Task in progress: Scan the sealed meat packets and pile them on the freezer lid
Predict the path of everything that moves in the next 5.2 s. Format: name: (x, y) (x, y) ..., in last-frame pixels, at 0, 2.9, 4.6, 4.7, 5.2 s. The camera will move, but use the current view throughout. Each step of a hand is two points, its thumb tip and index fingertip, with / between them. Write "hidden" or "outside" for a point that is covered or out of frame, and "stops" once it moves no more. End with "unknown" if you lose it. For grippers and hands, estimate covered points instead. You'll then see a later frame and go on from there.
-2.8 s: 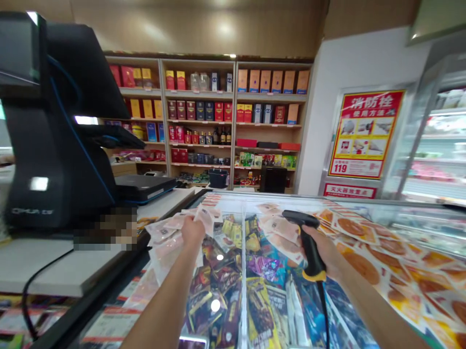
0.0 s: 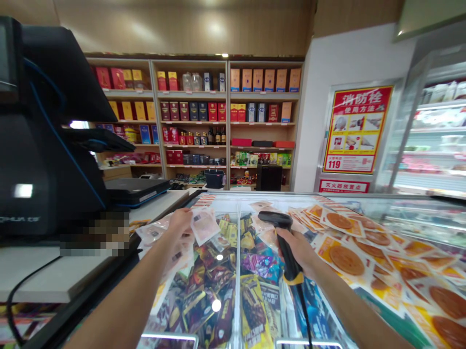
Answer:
black and yellow barcode scanner: (283, 242) (283, 243) (300, 234) (308, 231) (305, 233)
sealed pink meat packet: (205, 226) (193, 229) hidden hidden hidden
sealed pink meat packet: hidden (230, 211) (190, 228) stops
left hand: (193, 212)/(195, 213) (225, 212)/(222, 211) (217, 215)/(212, 203) (252, 226)/(246, 217) (266, 237)/(260, 233)
right hand: (278, 229)/(278, 243) (278, 228)/(276, 238) (293, 222)/(294, 230) (301, 219)/(304, 227) (299, 220)/(299, 229)

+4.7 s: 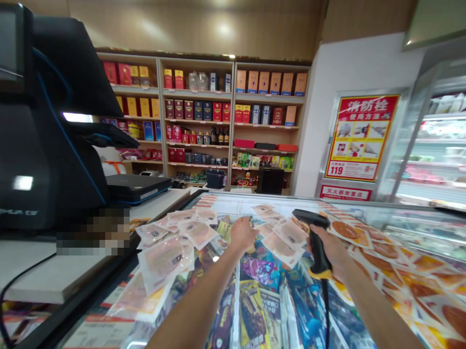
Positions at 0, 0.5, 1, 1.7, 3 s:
black and yellow barcode scanner: (315, 239) (312, 241) (303, 246) (289, 253) (309, 245)
sealed pink meat packet: (282, 247) (277, 243) (233, 224) (216, 212) (203, 235)
left hand: (255, 230)/(249, 221) (269, 242)/(263, 238) (226, 216)/(222, 213) (208, 206)/(205, 203) (272, 243)/(274, 233)

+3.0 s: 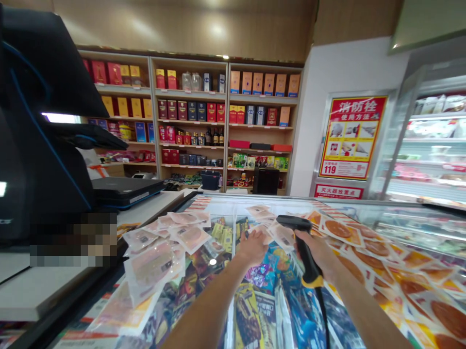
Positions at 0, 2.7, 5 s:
black and yellow barcode scanner: (302, 246) (287, 252) (289, 249)
right hand: (295, 232)/(296, 242) (282, 234)/(280, 246) (283, 233)/(282, 246)

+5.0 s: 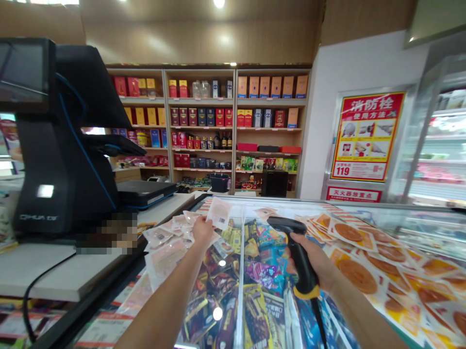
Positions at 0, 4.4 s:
black and yellow barcode scanner: (296, 250) (218, 235)
sealed pink meat packet: (218, 212) (192, 234)
left hand: (210, 217)/(206, 215) (222, 229)/(226, 227)
right hand: (290, 234)/(289, 247) (224, 234)/(219, 236)

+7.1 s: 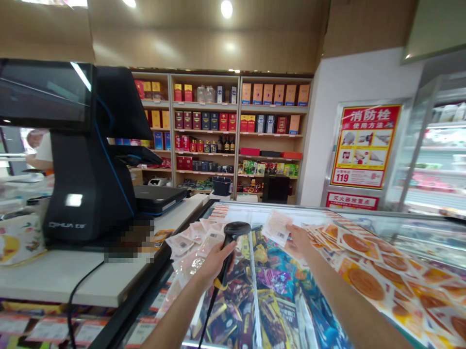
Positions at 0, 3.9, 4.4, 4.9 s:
black and yellow barcode scanner: (229, 248) (175, 250) (184, 252) (216, 252)
sealed pink meat packet: hidden (235, 245) (244, 266) (244, 266)
left hand: (236, 243)/(235, 254) (186, 241)/(182, 255) (194, 245)/(190, 260) (225, 248)/(220, 261)

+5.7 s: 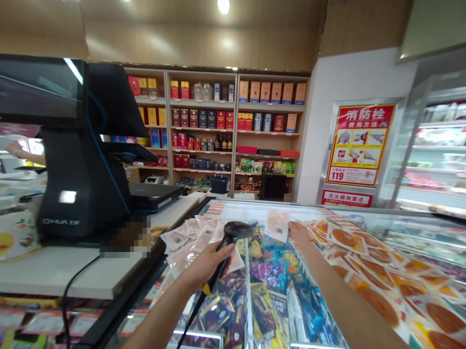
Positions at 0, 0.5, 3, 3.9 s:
black and yellow barcode scanner: (227, 248) (232, 247) (215, 248) (227, 256)
sealed pink meat packet: (277, 225) (276, 225) (295, 255) (278, 226)
left hand: (235, 245)/(230, 258) (238, 245)/(235, 258) (223, 242)/(218, 255) (234, 254)/(229, 266)
right hand: (287, 223)/(285, 225) (286, 224)/(284, 224) (295, 249)/(303, 249) (283, 220)/(285, 217)

